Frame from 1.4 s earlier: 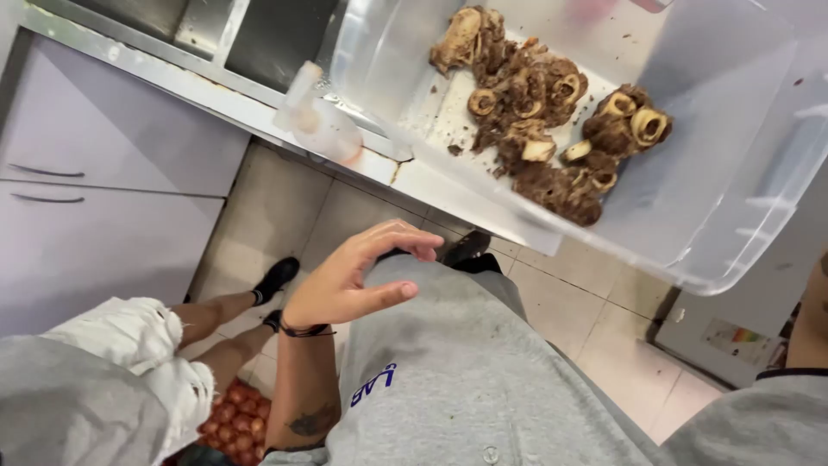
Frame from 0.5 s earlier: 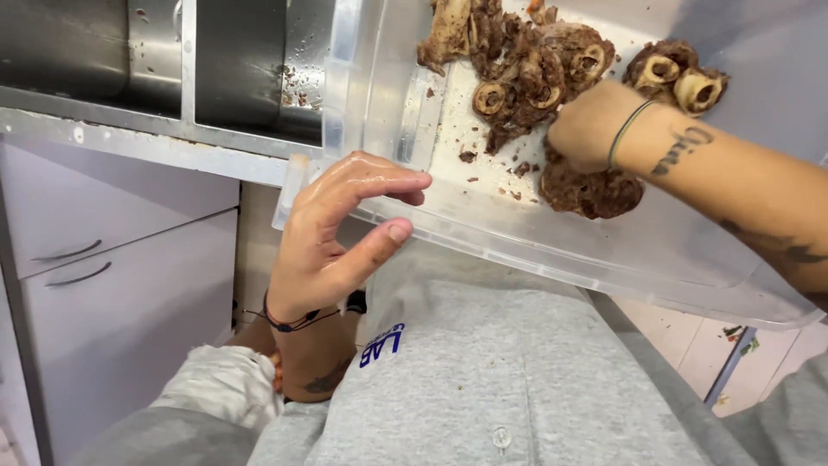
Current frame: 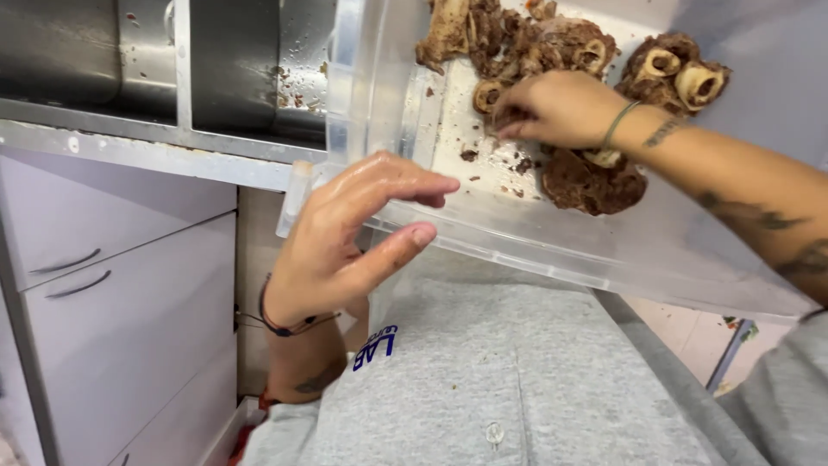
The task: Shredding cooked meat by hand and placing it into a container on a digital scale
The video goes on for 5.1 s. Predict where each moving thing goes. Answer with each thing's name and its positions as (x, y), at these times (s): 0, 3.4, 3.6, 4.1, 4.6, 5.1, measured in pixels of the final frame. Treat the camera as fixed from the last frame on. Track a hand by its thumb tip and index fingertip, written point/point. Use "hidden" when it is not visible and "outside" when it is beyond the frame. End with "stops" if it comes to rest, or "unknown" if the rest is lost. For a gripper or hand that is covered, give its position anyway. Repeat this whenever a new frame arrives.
large chunk of cooked meat: (550, 49) (550, 49) (560, 65) (558, 71) (634, 101) (651, 142)
round marrow bone: (591, 54) hidden (596, 58) (635, 75) (684, 95) (699, 133)
left hand: (433, 231)/(452, 188) (533, 35)/(523, 24) (530, 34)/(515, 24) (515, 33)/(514, 20) (496, 54)/(518, 29) (626, 181)/(642, 84)
right hand: (497, 139)/(496, 123) (626, 44)/(606, 34) (561, 102)/(571, 82) (577, 71)/(580, 72) (694, 90)/(674, 75) (710, 140)/(668, 100)

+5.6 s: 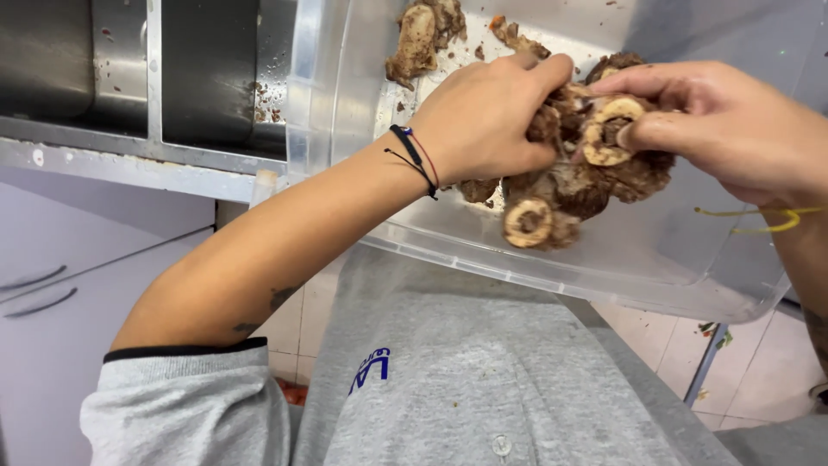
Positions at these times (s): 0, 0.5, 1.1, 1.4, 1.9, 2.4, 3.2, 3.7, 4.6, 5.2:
large chunk of cooked meat: (580, 136) (547, 131) (529, 67) (541, 76) (546, 82) (528, 79) (539, 65) (540, 47) outside (13, 350)
round marrow bone: (612, 131) (610, 145) hidden hidden hidden hidden (541, 172) (541, 172) hidden hidden
left hand: (549, 155)/(549, 95) (529, 103)/(537, 92) (544, 85)/(552, 69) (540, 115)/(543, 93) (552, 106)/(553, 77) (557, 107)/(549, 82) (574, 98)/(605, 46) (563, 125)/(603, 56) outside outside
right hand: (623, 136)/(581, 102) (627, 150)/(582, 132) (492, 152)/(530, 36) (512, 138)/(518, 99) (557, 133)/(555, 72) (515, 118)/(527, 123) (611, 52)/(567, 35) (671, 68)/(659, 37) outside outside

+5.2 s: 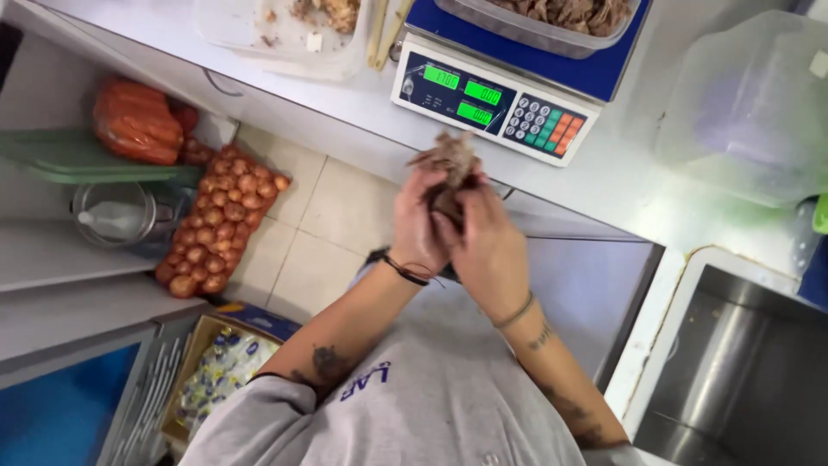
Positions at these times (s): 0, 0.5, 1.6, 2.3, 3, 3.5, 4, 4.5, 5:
large chunk of cooked meat: (449, 168) (308, 72) hidden (312, 83) (312, 83) (312, 83) (312, 83) (315, 28) outside
torn piece of meat: hidden (372, 44) outside outside outside hidden hidden hidden hidden
left hand: (433, 168)/(459, 162) (297, 34)/(291, 18) outside outside outside outside (292, 70)/(297, 31) (293, 10)/outside outside
right hand: (432, 210)/(453, 195) (368, 52)/(369, 70) (287, 23)/(295, 21) outside outside outside outside outside outside

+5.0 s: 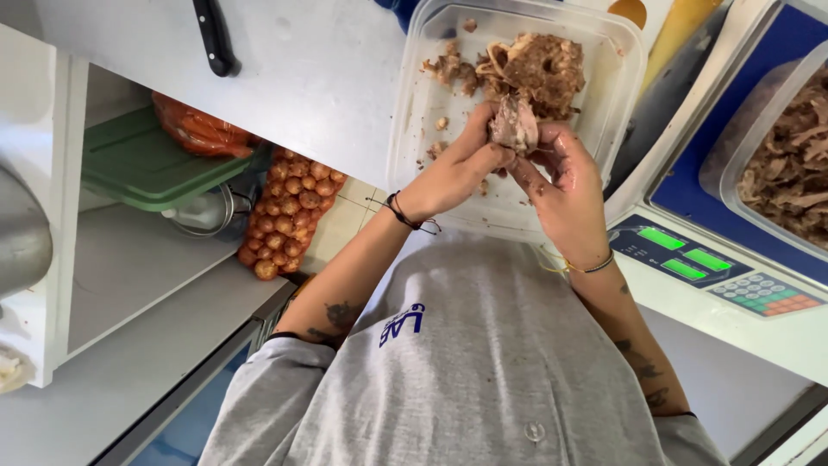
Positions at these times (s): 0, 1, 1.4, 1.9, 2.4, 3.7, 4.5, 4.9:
large chunk of cooked meat: (515, 126) (478, 162) (465, 174) stops
pale strip of meat: hidden (701, 163) outside outside outside outside outside hidden
left hand: (505, 152)/(516, 110) (511, 187)/(520, 147) outside outside outside outside outside outside
right hand: (507, 158)/(524, 135) (699, 177)/(694, 152) (824, 221)/(811, 211) outside outside outside outside outside

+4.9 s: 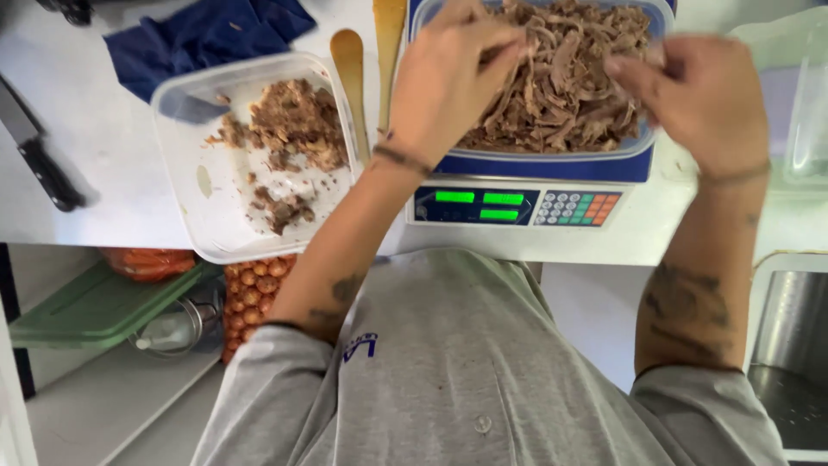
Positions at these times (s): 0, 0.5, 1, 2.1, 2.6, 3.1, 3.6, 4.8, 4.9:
large chunk of cooked meat: (283, 210) (283, 210) (283, 210) (246, 177) (250, 145) (231, 157) (269, 166) (282, 205) (275, 202)
left hand: (517, 44)/(516, 31) (378, 41)/outside (211, 175)/(222, 153) (236, 191)/(241, 155) (235, 168)/(222, 131) (200, 165)/(194, 138) (187, 144)/(143, 102) (234, 206)/(258, 189) (228, 200)/(253, 183)
right hand: (600, 62)/(637, 103) (600, 20)/(665, 10) (299, 111)/(293, 89) (284, 170)/(284, 158) (273, 145)/(275, 132) (241, 172)/(226, 126) (261, 179)/(250, 149) (273, 183)/(270, 177) (275, 173)/(269, 173)

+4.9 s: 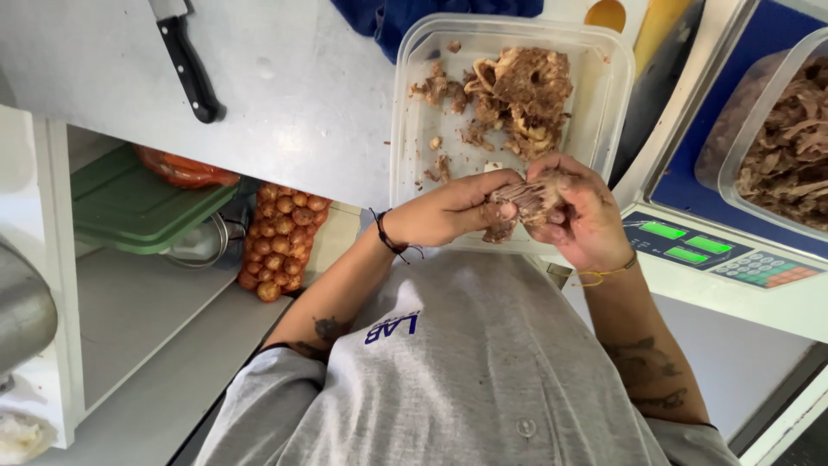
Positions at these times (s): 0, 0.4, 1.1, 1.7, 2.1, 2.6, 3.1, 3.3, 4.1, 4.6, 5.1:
large chunk of cooked meat: (515, 205) (479, 160) (484, 147) stops
torn piece of meat: hidden (649, 144) (806, 199) outside outside outside outside outside outside outside hidden
left hand: (510, 205)/(536, 191) (488, 180)/(495, 153) (781, 208)/(774, 178) outside outside outside outside outside outside outside outside
right hand: (560, 185)/(530, 175) (659, 156)/(640, 134) (818, 210)/(817, 182) outside outside outside outside outside outside outside outside

